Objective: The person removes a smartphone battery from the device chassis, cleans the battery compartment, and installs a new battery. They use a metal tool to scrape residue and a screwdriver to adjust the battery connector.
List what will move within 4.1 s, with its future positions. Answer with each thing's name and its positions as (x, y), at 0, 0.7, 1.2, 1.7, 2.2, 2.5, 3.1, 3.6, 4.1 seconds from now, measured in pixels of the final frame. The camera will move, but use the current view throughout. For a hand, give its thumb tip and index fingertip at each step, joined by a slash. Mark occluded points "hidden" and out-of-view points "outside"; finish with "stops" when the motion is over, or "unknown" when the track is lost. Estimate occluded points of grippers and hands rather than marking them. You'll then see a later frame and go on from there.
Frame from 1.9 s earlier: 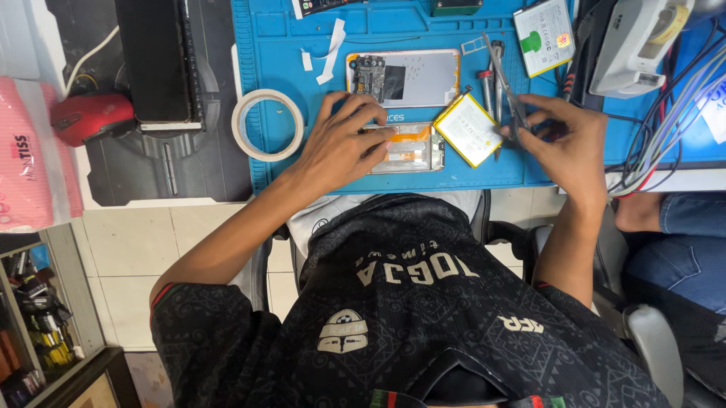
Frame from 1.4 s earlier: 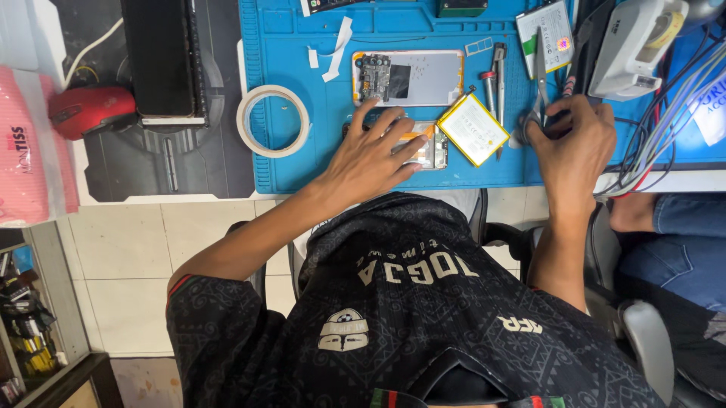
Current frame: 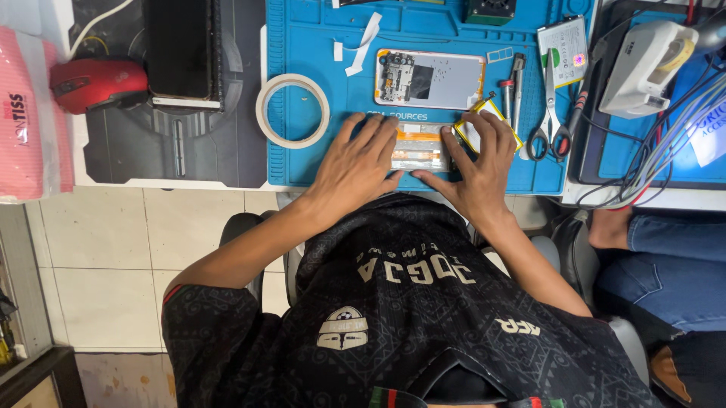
yellow-edged phone battery: (490, 126) (487, 130) (487, 130) (447, 146) (428, 146) (424, 146) stops
left hand: (400, 174)/(387, 132) (392, 171)/(387, 131) (385, 175)/(384, 156) (386, 176)/(384, 157) (387, 176)/(390, 130) (389, 179)/(393, 109) (395, 179)/(401, 104) (401, 175)/(408, 106) (398, 176)/(407, 105)
right hand: (416, 175)/(445, 133) (470, 148)/(512, 97) (474, 153)/(509, 98) (444, 174)/(459, 108) (426, 177)/(432, 106) (422, 176)/(426, 107) (422, 176)/(422, 115) (422, 173)/(436, 108) (435, 175)/(446, 108)

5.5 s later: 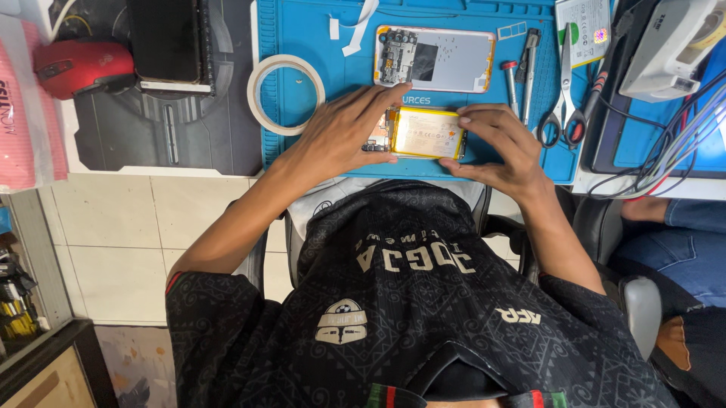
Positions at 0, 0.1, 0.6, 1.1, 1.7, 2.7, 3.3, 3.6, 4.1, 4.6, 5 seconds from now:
yellow-edged phone battery: (429, 133) (433, 131) (496, 91) (482, 53) stops
open smartphone chassis: (410, 133) (409, 133) (418, 131) (424, 125) stops
slim metal craft knife: (529, 80) (529, 80) (529, 80) (529, 80) (529, 80) (603, 99) (619, 104) (598, 87) (499, 133) (498, 126) (498, 123)
left hand: (393, 165)/(404, 83) (393, 166)/(405, 82) (404, 157)/(407, 118) (409, 156)/(411, 108) (407, 161)/(420, 92) (411, 164)/(418, 103) stops
right hand: (441, 161)/(462, 121) (446, 159)/(470, 122) (498, 120)/(543, 79) (538, 96)/(568, 69) (537, 81)/(543, 68) (583, 98)/(586, 97) (589, 101)/(589, 103) (571, 97)/(570, 105) (469, 127)/(478, 122) stops

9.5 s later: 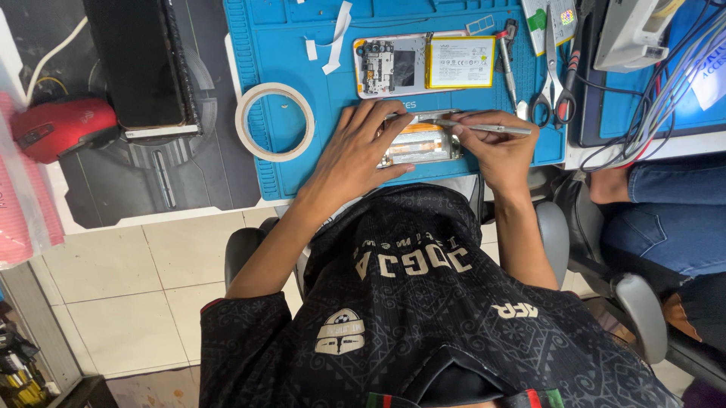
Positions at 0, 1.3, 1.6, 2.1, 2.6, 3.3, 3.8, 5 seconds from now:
yellow-edged phone battery: (461, 62) (461, 62) (461, 62) (461, 62) (454, 68) (420, 142) (458, 135) (414, 144)
open smartphone chassis: (414, 139) (405, 141) (405, 141) (405, 141) (405, 141) (385, 148) (403, 150) (398, 144)
slim metal craft knife: (484, 127) (540, 120) (580, 92) (515, 92) stops
left hand: (409, 173)/(408, 116) (399, 124)/(399, 119) (343, 104)/(340, 102) (336, 122)/(332, 115) (339, 125)/(334, 108) (382, 158)/(383, 110) (410, 136)/(414, 111) (378, 180)/(376, 162)
right hand: (459, 127)/(464, 119) (516, 108)/(513, 105) (537, 107)/(555, 74) (507, 102)/(539, 79) (468, 101)/(465, 38) (436, 168)/(435, 116) (491, 151)/(446, 128) (429, 172)/(426, 144)

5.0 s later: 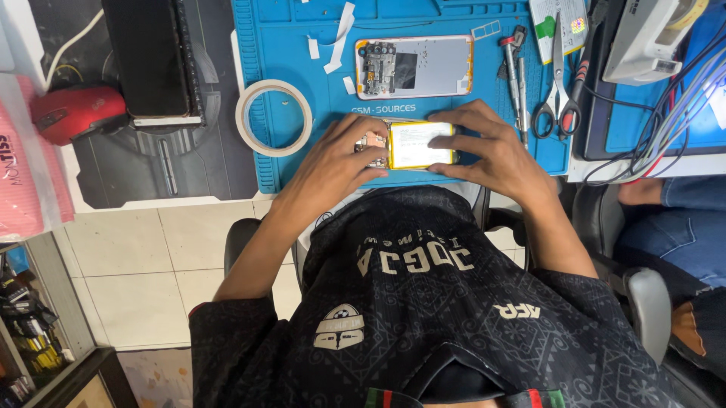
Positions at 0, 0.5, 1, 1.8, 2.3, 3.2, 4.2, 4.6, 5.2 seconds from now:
left hand: (385, 179)/(383, 161) (386, 175)/(382, 168) (387, 175)/(377, 165) (388, 173)/(380, 164) (388, 172)/(379, 164) (391, 171)/(380, 164) (390, 174)/(386, 153) (390, 173)/(389, 153) (390, 175)/(388, 146)
right hand: (436, 173)/(434, 145) (432, 176)/(436, 147) (432, 175)/(437, 149) (430, 177)/(437, 144) (443, 174)/(455, 122) (434, 180)/(446, 160) (420, 174)/(440, 167) (402, 180)/(412, 164) (392, 180)/(407, 161)

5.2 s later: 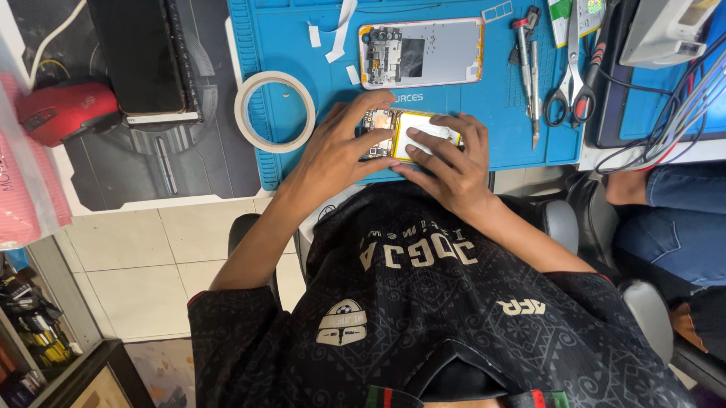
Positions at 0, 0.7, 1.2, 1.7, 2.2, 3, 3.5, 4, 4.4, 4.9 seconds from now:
right hand: (396, 170)/(412, 151) (402, 172)/(399, 139) (424, 160)/(419, 138) (428, 166)/(443, 149) (421, 152)/(437, 137) (420, 154)/(442, 134) (442, 172)/(477, 108) (438, 170)/(462, 127) (434, 166)/(463, 128) (431, 168)/(462, 128)

